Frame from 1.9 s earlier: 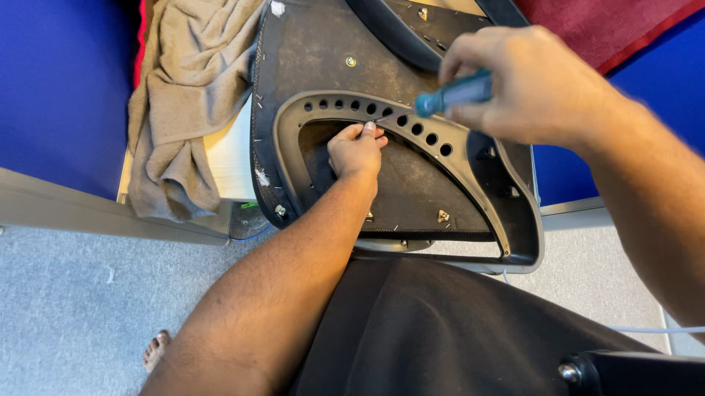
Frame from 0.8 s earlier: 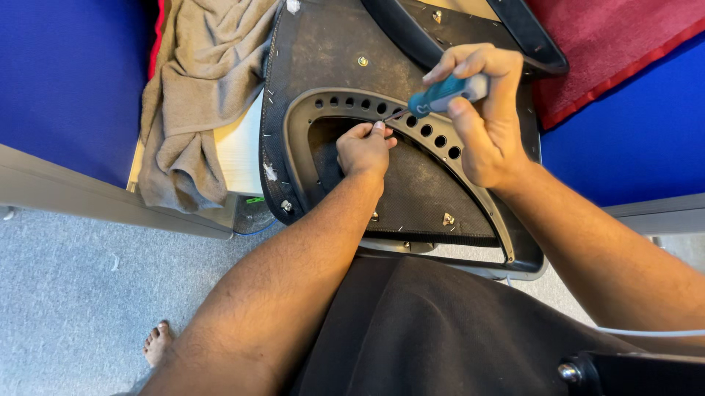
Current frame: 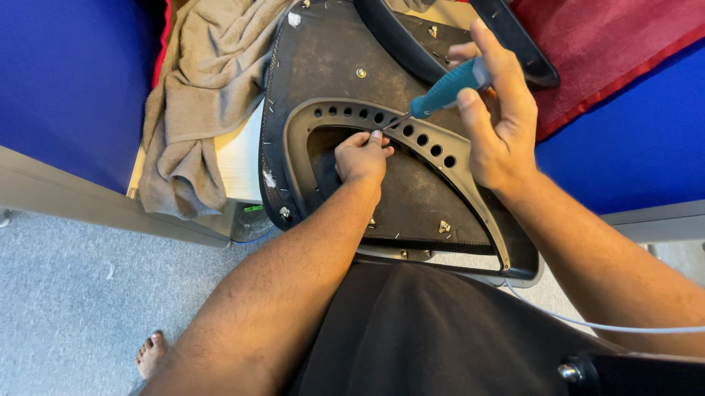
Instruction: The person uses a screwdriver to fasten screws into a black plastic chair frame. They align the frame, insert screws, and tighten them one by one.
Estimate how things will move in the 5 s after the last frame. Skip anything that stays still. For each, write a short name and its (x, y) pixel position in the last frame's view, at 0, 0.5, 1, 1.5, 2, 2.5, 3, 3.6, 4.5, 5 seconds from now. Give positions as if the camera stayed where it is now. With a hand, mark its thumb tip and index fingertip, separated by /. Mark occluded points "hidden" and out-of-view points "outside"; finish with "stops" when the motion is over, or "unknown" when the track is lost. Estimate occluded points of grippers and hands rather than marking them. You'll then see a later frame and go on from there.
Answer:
teal-handled screwdriver: (438, 95) (440, 94) (437, 88) (424, 104) (431, 98) stops
right hand: (459, 92)/(473, 34) (453, 78)/(472, 27) (456, 75)/(468, 22) (430, 94)/(438, 74) (461, 89)/(457, 48) (459, 101)/(462, 46) (463, 96)/(461, 46) (438, 101)/(458, 52) (444, 85)/(455, 53) (465, 100)/(468, 46)

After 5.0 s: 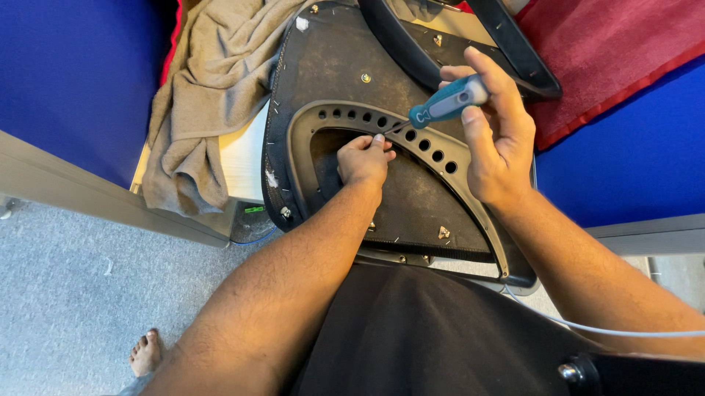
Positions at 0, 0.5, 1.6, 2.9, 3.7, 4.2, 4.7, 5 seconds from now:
teal-handled screwdriver: (436, 107) (430, 103) (444, 118) (446, 114) (438, 103) (437, 108) (568, 106) (598, 196)
left hand: (381, 138)/(387, 144) (381, 137)/(382, 137) (375, 132)/(386, 139) (376, 131)/(386, 138) (374, 130)/(385, 138) (372, 129)/(383, 136) (368, 129)/(374, 131) (361, 128)/(366, 132)
right hand: (468, 109)/(472, 57) (446, 113)/(454, 59) (430, 106)/(460, 73) (438, 101)/(466, 82) (443, 123)/(448, 88) (437, 107)/(451, 81) (605, 86)/(646, 69) (564, 167)/(584, 154)

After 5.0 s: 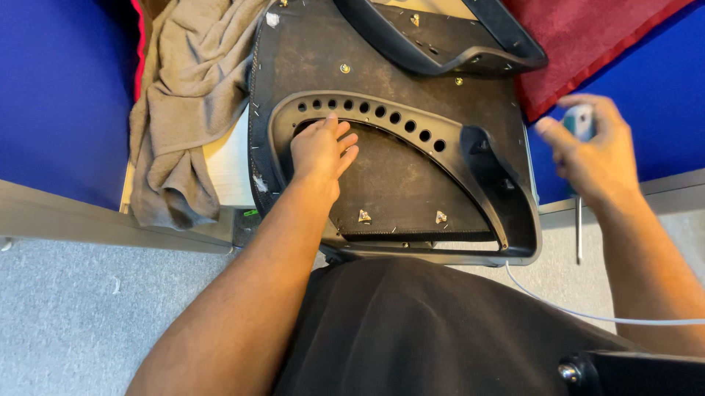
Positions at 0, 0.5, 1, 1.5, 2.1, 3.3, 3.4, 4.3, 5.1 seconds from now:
teal-handled screwdriver: (579, 154) (519, 155) (495, 88) (464, 50) (464, 60) (517, 183) stops
black plastic armrest frame with holes: (425, 135) (421, 132) (388, 101) (359, 83) (366, 74) (366, 75) (366, 78) (364, 76) (363, 72)
left hand: (331, 115)/(337, 119) (298, 142)/(261, 110) (267, 142)/(225, 119) (258, 164)/(221, 151) (255, 127)/(201, 104) (390, 108)/(385, 99) (391, 111)/(386, 104) (445, 105)/(449, 105) (445, 108)/(448, 105)
right hand: (542, 128)/(562, 112) (497, 173)/(510, 158) (474, 113)/(486, 93) (442, 72)/(460, 55) (444, 73)/(460, 60) (522, 128)/(516, 142) (519, 126)/(513, 141) stops

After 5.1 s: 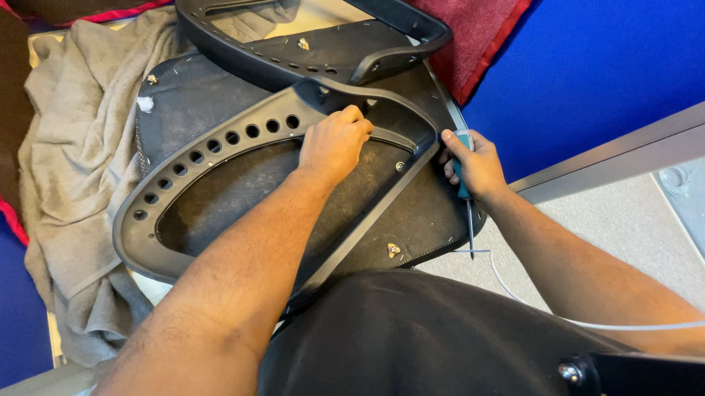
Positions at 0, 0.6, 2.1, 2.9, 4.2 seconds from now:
teal-handled screwdriver: (464, 185) (466, 186) (469, 181) (509, 79) (466, 92)
left hand: (367, 136)/(369, 131) (369, 135)/(367, 133) (367, 134)/(366, 124) (364, 141)/(355, 135) (358, 156)/(353, 150)
right hand: (446, 132)/(445, 143) (449, 130)/(447, 143) (451, 129)/(448, 140) (561, 37)/(567, 23) (498, 76)/(518, 51)

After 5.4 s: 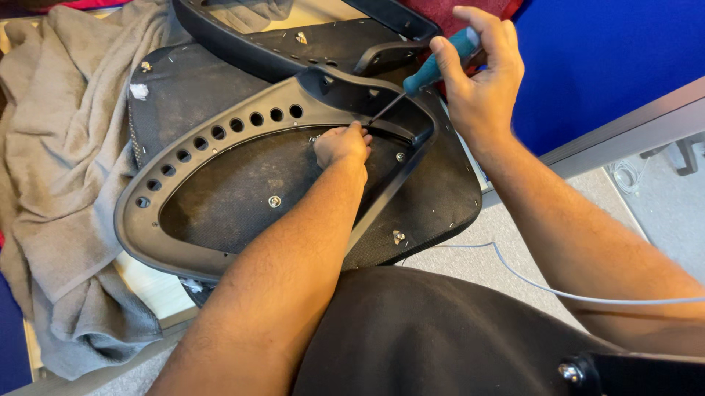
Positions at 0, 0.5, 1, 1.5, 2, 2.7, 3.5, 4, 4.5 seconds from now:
teal-handled screwdriver: (430, 70) (422, 63) (419, 71) (421, 64) (420, 70) (421, 75) (422, 73) (416, 65) (421, 67)
right hand: (444, 52)/(461, 19) (432, 39)/(442, 3) (430, 40)/(439, 7) (440, 42)/(447, 8) (430, 47)/(442, 12) (429, 55)/(442, 25) (430, 58)/(447, 14) (425, 63)/(435, 1) (427, 64)/(440, 5)

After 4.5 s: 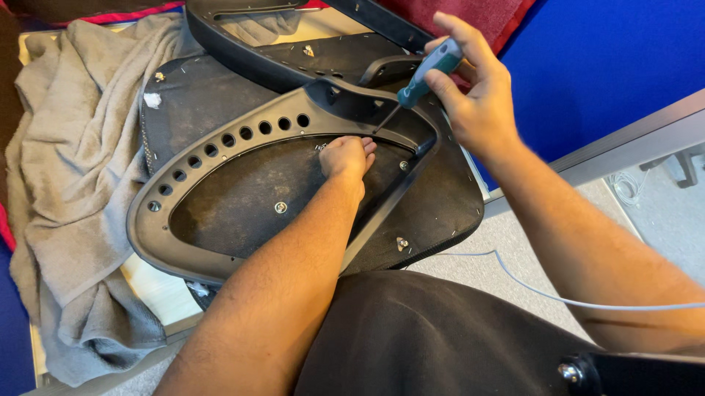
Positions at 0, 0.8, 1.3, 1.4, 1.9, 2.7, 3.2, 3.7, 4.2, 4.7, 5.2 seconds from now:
teal-handled screwdriver: (421, 80) (490, 122) (490, 126) (492, 123) (499, 107) (503, 108) (490, 114) (491, 116) (504, 114) (507, 116) (495, 119)
small metal screw: hidden hidden hidden (337, 155) (397, 144) (401, 139) (391, 138) (394, 136) (400, 132) (427, 143) (423, 146)
left hand: (356, 140)/(364, 136) (316, 149)/(319, 139) (323, 151)/(320, 145) (343, 151)/(340, 147) (393, 147)/(398, 142) (393, 141)/(398, 139) (387, 142)/(391, 137) (389, 138)/(393, 134) (397, 142)/(396, 129) (401, 147)/(392, 146) (397, 149)/(390, 148)
right hand: (427, 78)/(439, 22) (524, 108)/(544, 98) (523, 111)/(543, 102) (522, 103)/(545, 93) (530, 85)/(554, 65) (534, 90)/(556, 75) (514, 91)/(540, 77) (519, 102)/(546, 83) (534, 100)/(562, 83) (523, 107)/(555, 85) (510, 110)/(540, 86)

